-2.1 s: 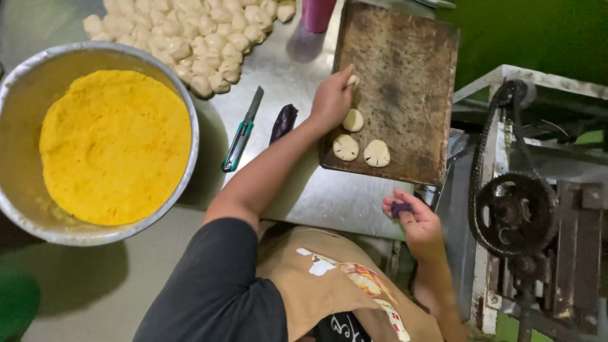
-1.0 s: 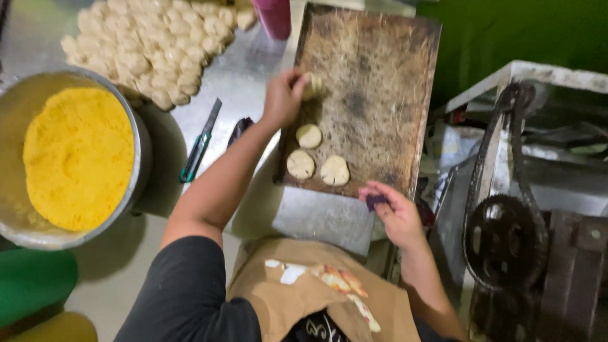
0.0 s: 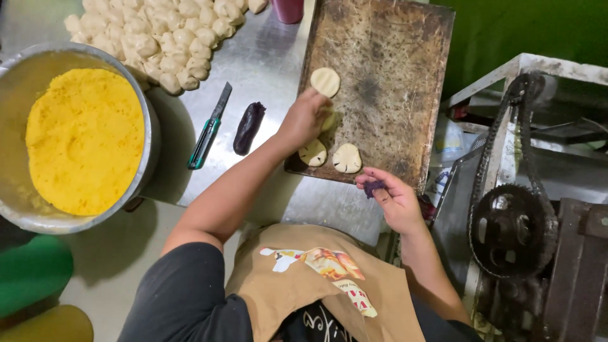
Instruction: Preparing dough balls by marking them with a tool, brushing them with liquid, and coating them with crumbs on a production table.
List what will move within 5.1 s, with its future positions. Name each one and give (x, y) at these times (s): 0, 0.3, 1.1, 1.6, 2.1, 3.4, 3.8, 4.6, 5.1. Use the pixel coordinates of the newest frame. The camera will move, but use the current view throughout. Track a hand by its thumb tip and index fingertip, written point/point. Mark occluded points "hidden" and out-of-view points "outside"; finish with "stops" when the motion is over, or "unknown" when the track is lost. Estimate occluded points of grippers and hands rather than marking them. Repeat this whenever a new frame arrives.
pale dough piece: hidden hidden (275, 24) (275, 196) (262, 199) (247, 200) (373, 38) (317, 43) (317, 43)
pale dough piece: hidden hidden hidden hidden hidden hidden hidden (270, 21) (217, 159)
small purple filling piece: (373, 187) (365, 193) (333, 176) (251, 204) (243, 203) hidden hidden hidden hidden
left hand: (329, 117)/(332, 108) (332, 128)/(334, 102) (248, 33)/(250, 47) (246, 218)/(248, 193) (237, 206)/(235, 197) (213, 198)/(213, 188) (209, 218)/(207, 206) (248, 27)/(241, 10) (207, 171)/(209, 162)
right hand: (374, 187)/(367, 168) (365, 193)/(359, 175) (335, 177)/(336, 155) (261, 201)/(258, 189) (246, 198)/(252, 193) (247, 206)/(249, 197) (338, 62)/(341, 57) (264, 105)/(266, 105) (275, 166)/(267, 157)

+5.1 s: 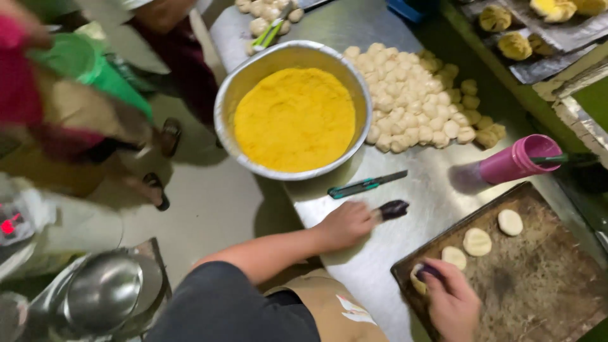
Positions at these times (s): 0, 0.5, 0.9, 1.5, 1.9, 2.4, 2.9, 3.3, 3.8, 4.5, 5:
pale dough piece: (375, 217) (364, 251) (357, 257) (356, 247) (347, 242) (438, 221) (537, 199) stops
pale dough piece: hidden hidden hidden hidden hidden hidden hidden (432, 147) (355, 213) (361, 250) (357, 265)
small purple filling piece: (428, 273) (354, 255) (346, 252) hidden hidden hidden hidden hidden hidden hidden hidden
left hand: (369, 221)/(381, 220) (339, 256)/(357, 247) (341, 255)/(350, 243) (352, 238)/(355, 245) (345, 246)/(347, 246) (367, 209)/(370, 202) (479, 137)/(481, 135) (434, 148)/(437, 144) (352, 217)/(357, 210) (355, 246)/(366, 237) (347, 265)/(351, 260)
right hand: (427, 273)/(428, 261) (359, 257)/(360, 252) (354, 256)/(360, 252) (354, 255)/(364, 250) (349, 247)/(351, 244) (460, 241)/(456, 240) (475, 202)/(476, 196) (395, 204)/(396, 194) (389, 225)/(394, 204) (364, 255)/(373, 246) (359, 269)/(360, 268)

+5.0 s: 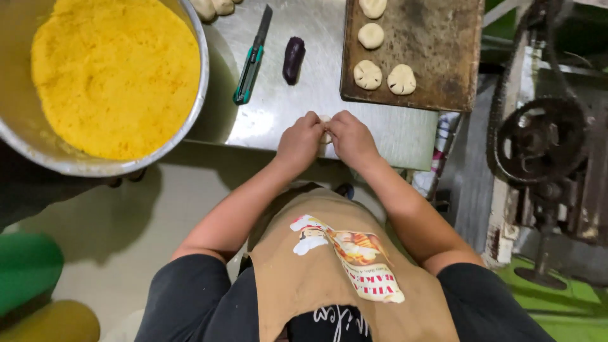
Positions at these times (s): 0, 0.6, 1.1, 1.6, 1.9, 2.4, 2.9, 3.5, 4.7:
pale dough piece: (325, 130) (314, 132) (413, 29) stops
pale dough piece: hidden hidden hidden outside (265, 78) (279, 102) (299, 86) (274, 111) (314, 125)
small purple filling piece: hidden hidden hidden hidden hidden (308, 7) (290, 82) (271, 109) hidden
left hand: (319, 139)/(317, 132) (295, 116)/(291, 100) outside outside (273, 70)/(274, 76) (275, 103)/(269, 92) (289, 87)/(287, 61) (261, 110)/(259, 96) (307, 137)/(303, 117)
right hand: (329, 131)/(329, 129) (324, 128)/(328, 118) (390, 49)/(394, 45) (303, 56)/(290, 42) (304, 58)/(285, 45) (306, 24)/(302, 10) (291, 86)/(288, 63) (298, 41)/(295, 38) (321, 127)/(324, 118)

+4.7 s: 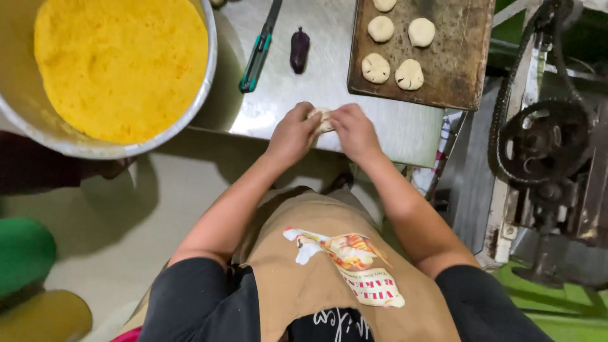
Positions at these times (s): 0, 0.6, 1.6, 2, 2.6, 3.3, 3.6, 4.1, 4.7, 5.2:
pale dough piece: (322, 120) (318, 119) outside stops
pale dough piece: hidden hidden hidden hidden hidden (311, 115) (298, 117) (300, 106) (297, 111) (286, 100)
small purple filling piece: hidden hidden hidden outside (416, 57) (312, 113) (300, 115) hidden hidden hidden
left hand: (315, 130)/(312, 110) (290, 103)/(293, 91) (317, 92)/(305, 52) outside (305, 46)/(301, 50) (307, 119)/(305, 101) (298, 116)/(300, 99) (300, 127)/(297, 106) (286, 120)/(284, 113) (259, 107)/(262, 85)
right hand: (330, 121)/(333, 112) (320, 102)/(326, 100) (299, 46)/(287, 37) outside (411, 56)/(408, 42) (318, 114)/(308, 96) (312, 129)/(300, 92) (307, 124)/(310, 97) (308, 119)/(308, 113) (284, 85)/(284, 57)

